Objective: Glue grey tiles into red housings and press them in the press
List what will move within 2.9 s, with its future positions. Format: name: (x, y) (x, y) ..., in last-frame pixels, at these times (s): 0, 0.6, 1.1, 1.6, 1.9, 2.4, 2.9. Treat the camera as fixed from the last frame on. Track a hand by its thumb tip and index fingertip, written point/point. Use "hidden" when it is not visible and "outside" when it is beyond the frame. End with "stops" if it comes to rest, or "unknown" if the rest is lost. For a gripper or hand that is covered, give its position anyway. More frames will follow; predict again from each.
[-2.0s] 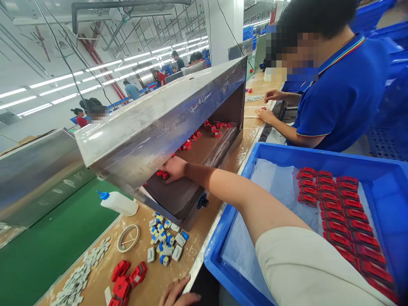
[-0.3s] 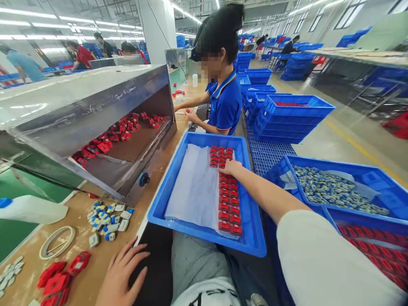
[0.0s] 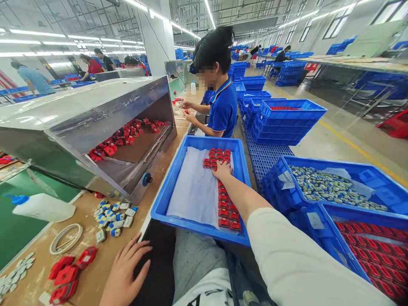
red plastic housing: hidden hidden hidden (201, 165) (200, 163) (190, 158) (190, 158)
right hand: (212, 171)/(219, 163) (210, 158)/(211, 157) (159, 143)/(162, 140) (204, 176)/(206, 166) (195, 165)/(202, 159) (197, 179)/(199, 173) (202, 173)/(205, 170)

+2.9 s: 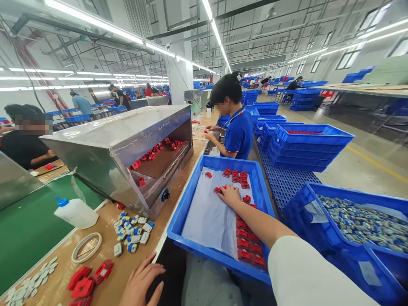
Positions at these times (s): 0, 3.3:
red plastic housing: (217, 190) (229, 201)
right hand: (218, 193)/(221, 190) (221, 167)/(221, 164)

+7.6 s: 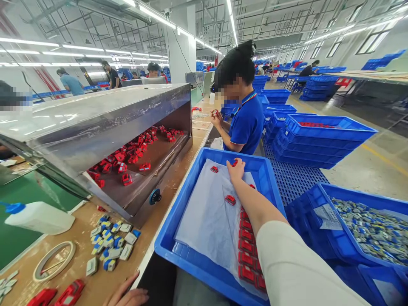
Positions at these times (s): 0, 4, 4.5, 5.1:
red plastic housing: (214, 169) (204, 171) (173, 142) hidden
red plastic housing: (252, 187) hidden hidden (240, 182)
right hand: (225, 163)/(230, 160) (202, 175)/(206, 172) (168, 151)/(171, 141) (236, 183)/(243, 180)

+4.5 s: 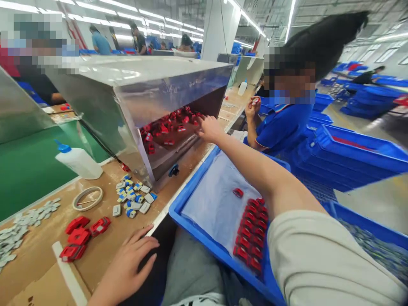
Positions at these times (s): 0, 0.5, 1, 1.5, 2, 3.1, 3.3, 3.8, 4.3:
red plastic housing: hidden (251, 180) (245, 174) (246, 175) (218, 144) hidden hidden hidden hidden
bunch of red plastic housings: (251, 233) (251, 233) (251, 233) (251, 233) (251, 233) (249, 237) (249, 233) (248, 228) (244, 227)
left hand: (154, 256)/(159, 249) (187, 242)/(194, 233) (242, 200)/(244, 198) (235, 204)/(235, 197) (216, 174)/(214, 172) (243, 264)/(256, 243) (238, 250)/(255, 242) (235, 264)/(245, 266) (234, 273)/(237, 261)
right hand: (192, 132)/(196, 122) (247, 179)/(254, 178) (250, 176)/(251, 178) (243, 176)/(246, 172) (216, 146)/(218, 140) (236, 205)/(249, 196) (240, 202)/(247, 196) (236, 204)/(242, 195) (241, 204)/(241, 195)

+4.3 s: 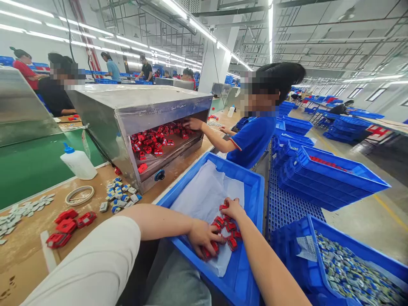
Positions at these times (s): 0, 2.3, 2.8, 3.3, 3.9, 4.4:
bunch of red plastic housings: (220, 231) (190, 138) (180, 140) hidden hidden hidden
left hand: (205, 272)/(210, 262) (188, 149)/(185, 142) (177, 147)/(172, 140) (173, 146)/(165, 139) (196, 251)/(199, 237) (182, 186)/(181, 185)

